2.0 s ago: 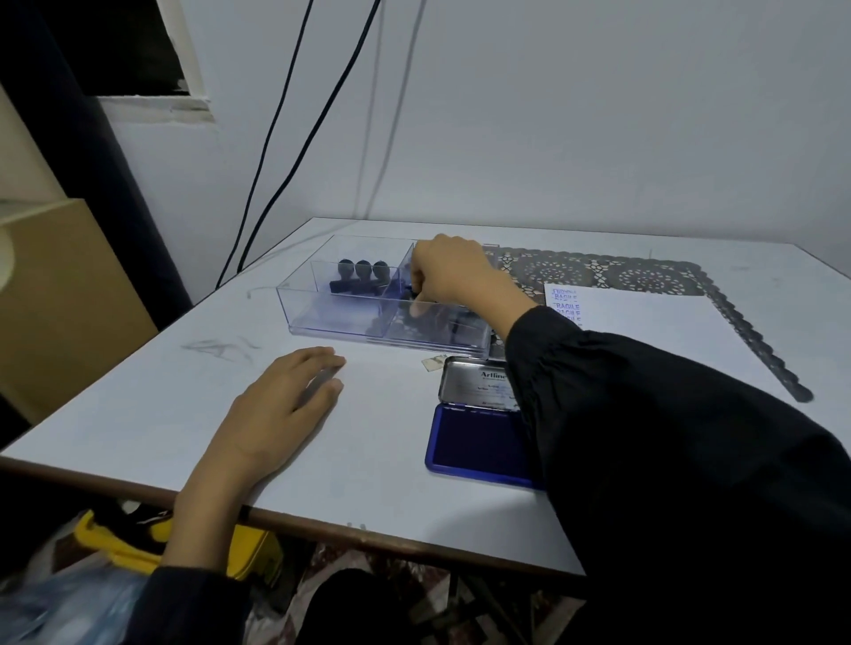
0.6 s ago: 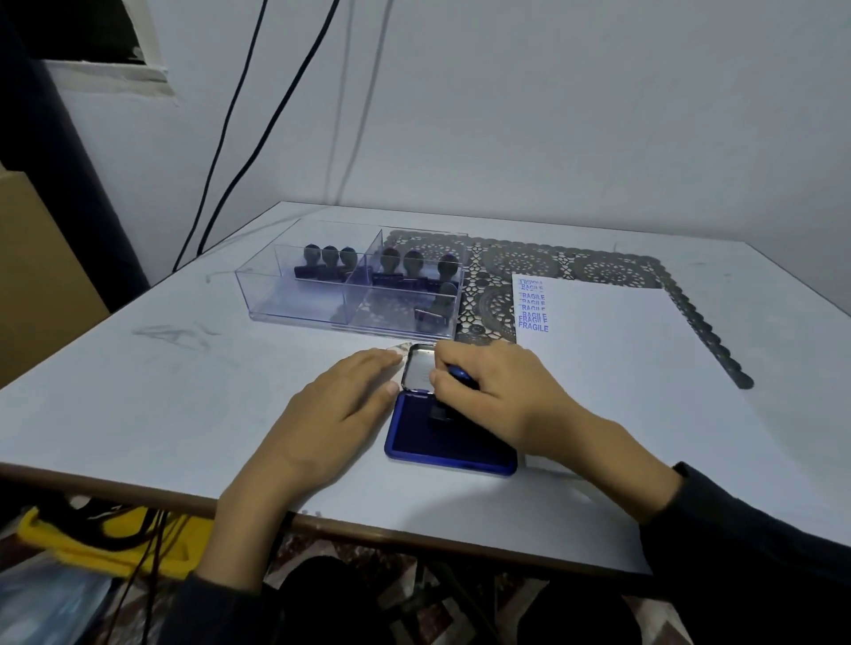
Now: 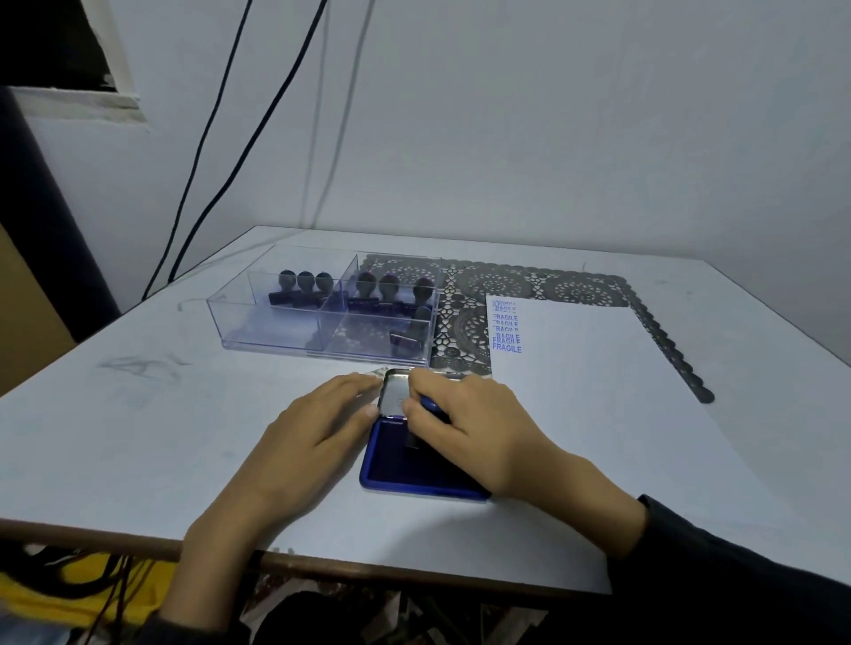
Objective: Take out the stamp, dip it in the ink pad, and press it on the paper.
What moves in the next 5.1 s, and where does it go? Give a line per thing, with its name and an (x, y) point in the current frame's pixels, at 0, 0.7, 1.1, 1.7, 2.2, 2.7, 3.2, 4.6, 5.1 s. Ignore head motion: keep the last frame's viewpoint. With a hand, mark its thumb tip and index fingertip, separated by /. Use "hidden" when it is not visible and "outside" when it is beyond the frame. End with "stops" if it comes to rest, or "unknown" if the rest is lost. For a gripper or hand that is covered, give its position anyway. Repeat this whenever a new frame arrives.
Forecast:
black rubber stamp with blue-topped handle: (424, 419) (510, 326) (510, 335) (532, 292) (433, 418) (424, 424) (481, 335) (517, 325) (447, 375)
left hand: (376, 402)/(390, 374) (513, 392)/(493, 389) (517, 398)/(503, 387) (476, 383)/(482, 354) (365, 405)/(376, 374) stops
right hand: (402, 397)/(429, 416) (490, 291)/(518, 314) (491, 304)/(518, 320) (521, 255)/(532, 286) (400, 376)/(431, 404) (408, 403)/(434, 411) (459, 324)/(477, 316) (513, 309)/(517, 316) (437, 360)/(441, 360)

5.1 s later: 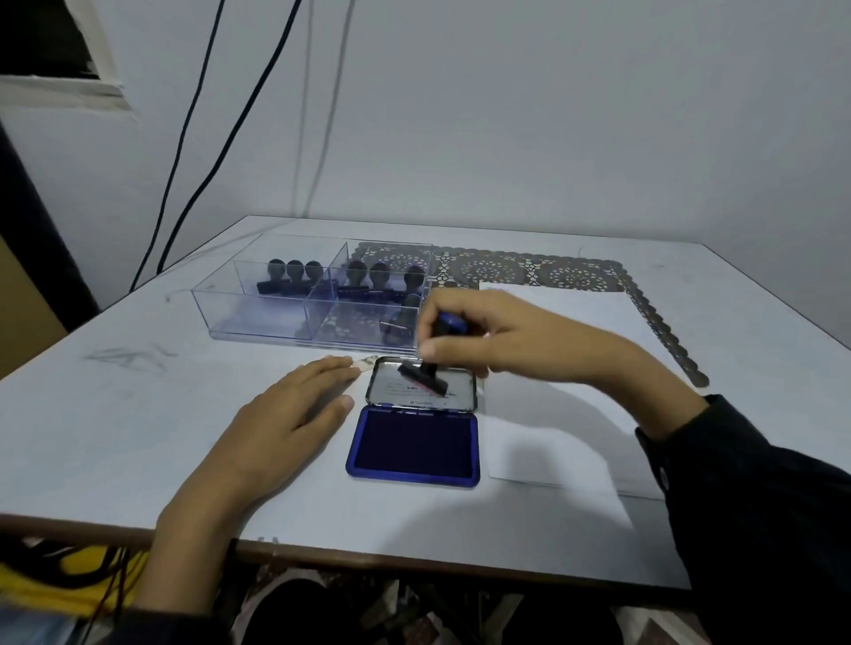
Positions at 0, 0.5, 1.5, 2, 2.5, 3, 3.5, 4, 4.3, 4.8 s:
black rubber stamp with blue-topped handle: (432, 362) (406, 407) (493, 319) (502, 336) (500, 338) (482, 298) (406, 398) (403, 399) (404, 398) (513, 320)
left hand: (348, 396)/(361, 362) (349, 395)/(362, 361) (364, 375)/(382, 340) (538, 442)/(534, 402) (542, 442)/(535, 403) (405, 397)/(412, 347) unknown
right hand: (422, 347)/(427, 347) (370, 402)/(393, 399) (476, 280)/(500, 302) (486, 311)/(508, 322) (488, 319)/(506, 328) (459, 265)/(488, 285) (376, 368)/(403, 381) (382, 380)/(399, 391) (381, 379)/(399, 390) (477, 274)/(521, 304)

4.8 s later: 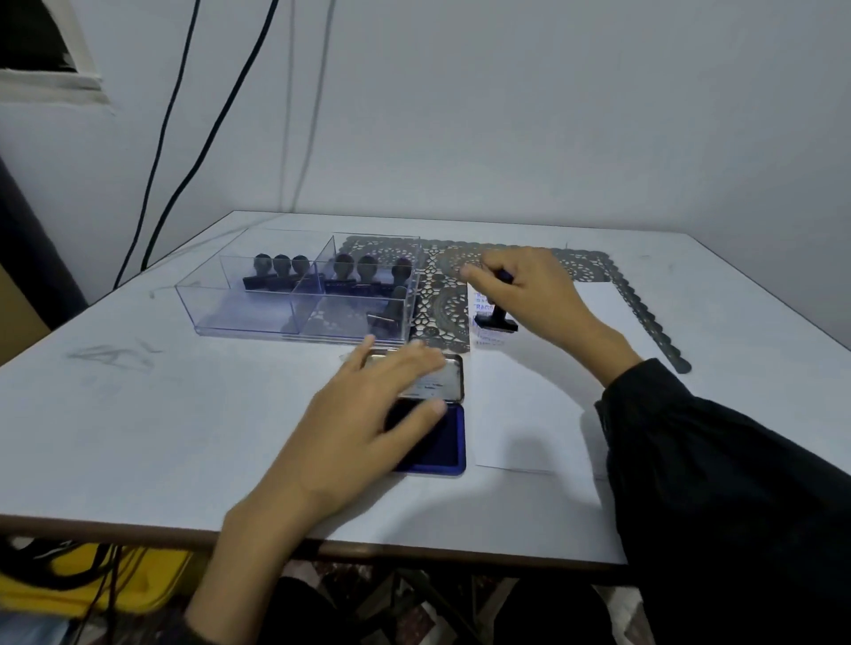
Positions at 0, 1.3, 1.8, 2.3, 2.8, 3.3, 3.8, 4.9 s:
black rubber stamp with blue-topped handle: (499, 310) (485, 335) (492, 315) (398, 394) (386, 397) (448, 360) (500, 330) (481, 346)
left hand: (445, 399)/(454, 350) (520, 424)/(513, 377) (336, 388)/(341, 355) (332, 392)/(341, 358) (332, 391)/(340, 359) (331, 392)/(340, 359) (458, 420)/(472, 379) (522, 446)/(497, 408)
right hand: (462, 265)/(506, 293) (475, 298)/(498, 322) (485, 266)/(506, 299) (374, 344)/(404, 376) (376, 358)/(393, 383) (374, 357)/(394, 382) (481, 291)/(509, 312) (475, 313)/(490, 332)

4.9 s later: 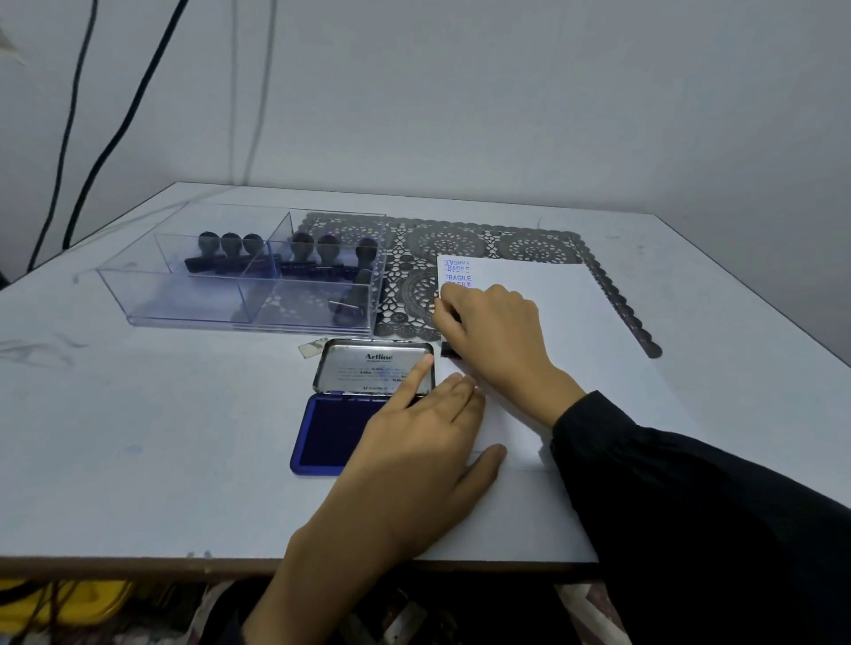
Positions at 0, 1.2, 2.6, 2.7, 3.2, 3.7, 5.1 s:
black rubber stamp with blue-topped handle: (452, 334) (370, 394) (317, 378) (348, 367) (483, 326) (461, 342) (487, 326)
blue ink pad with open metal lid: (368, 406) (368, 406) (320, 412) stops
left hand: (496, 441)/(470, 400) (347, 507)/(334, 359) (293, 491)/(274, 393) (293, 487)/(271, 368) (556, 496)/(511, 415) (549, 481)/(490, 427) (479, 466)/(443, 376)
right hand: (445, 298)/(462, 319) (340, 343)/(375, 372) (288, 346)/(323, 377) (320, 306)/(356, 347) (464, 280)/(494, 305) (446, 295)/(471, 323) (478, 277)/(506, 307)

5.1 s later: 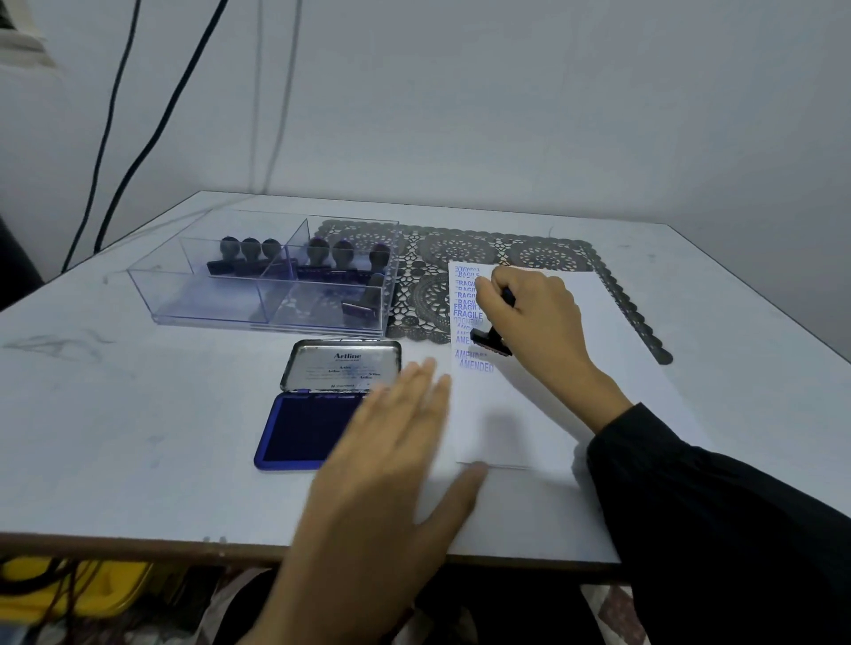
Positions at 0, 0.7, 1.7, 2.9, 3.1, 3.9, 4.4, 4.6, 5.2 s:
black rubber stamp with blue-topped handle: (496, 328) (328, 377) (308, 389) (482, 345) (475, 348) (464, 357) (486, 296) (462, 305) (319, 390)
left hand: (485, 461)/(452, 375) (240, 403)/(257, 362) (257, 410)/(255, 356) (556, 515)/(504, 445) (558, 524)/(499, 446) (558, 519)/(499, 450) (515, 496)/(471, 393) (344, 453)/(323, 338) (282, 484)/(287, 379)
right hand: (488, 281)/(514, 310) (296, 324)/(336, 351) (292, 343)/(312, 371) (459, 302)/(493, 327) (453, 305)/(488, 329) (454, 320)/(479, 346) (467, 251)/(491, 281) (438, 262)/(462, 291) (292, 343)/(323, 370)

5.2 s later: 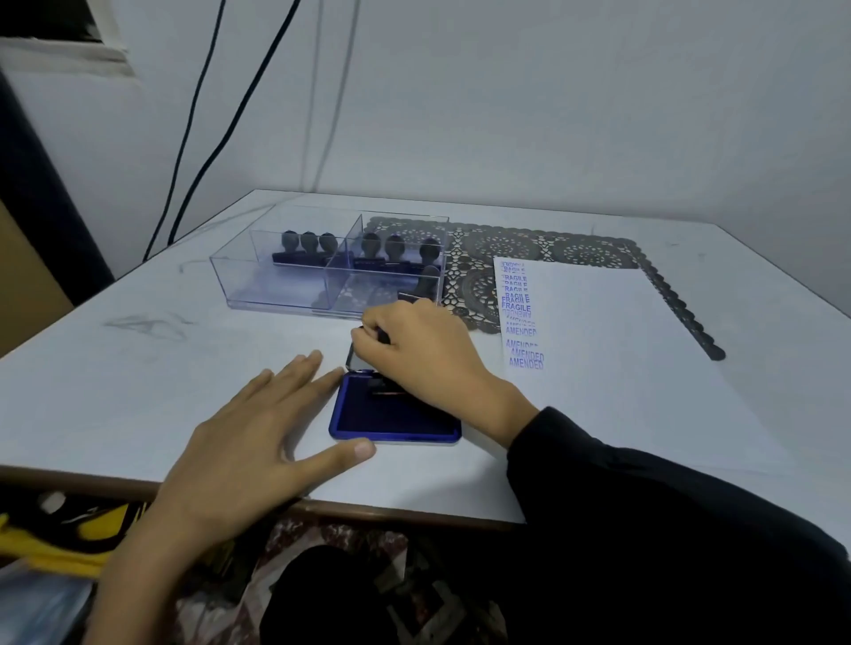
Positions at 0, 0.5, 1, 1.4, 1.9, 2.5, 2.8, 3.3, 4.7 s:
black rubber stamp with blue-topped handle: (384, 370) (376, 367) (377, 361) (485, 323) (529, 351) (518, 358) (524, 356) (542, 306) hidden
left hand: (366, 446)/(360, 357) (370, 441)/(361, 368) (367, 442)/(350, 354) (456, 451)/(437, 343) (579, 494)/(533, 429) (577, 493)/(532, 427) (578, 493)/(532, 428) (582, 495)/(541, 426) (382, 438)/(351, 351)
right hand: (359, 326)/(389, 351) (361, 333)/(378, 357) (354, 330)/(381, 357) (454, 278)/(491, 309) (501, 307)/(543, 333) (505, 318)/(527, 342) (507, 316)/(537, 336) (523, 262)/(550, 289) (365, 341)/(379, 357)

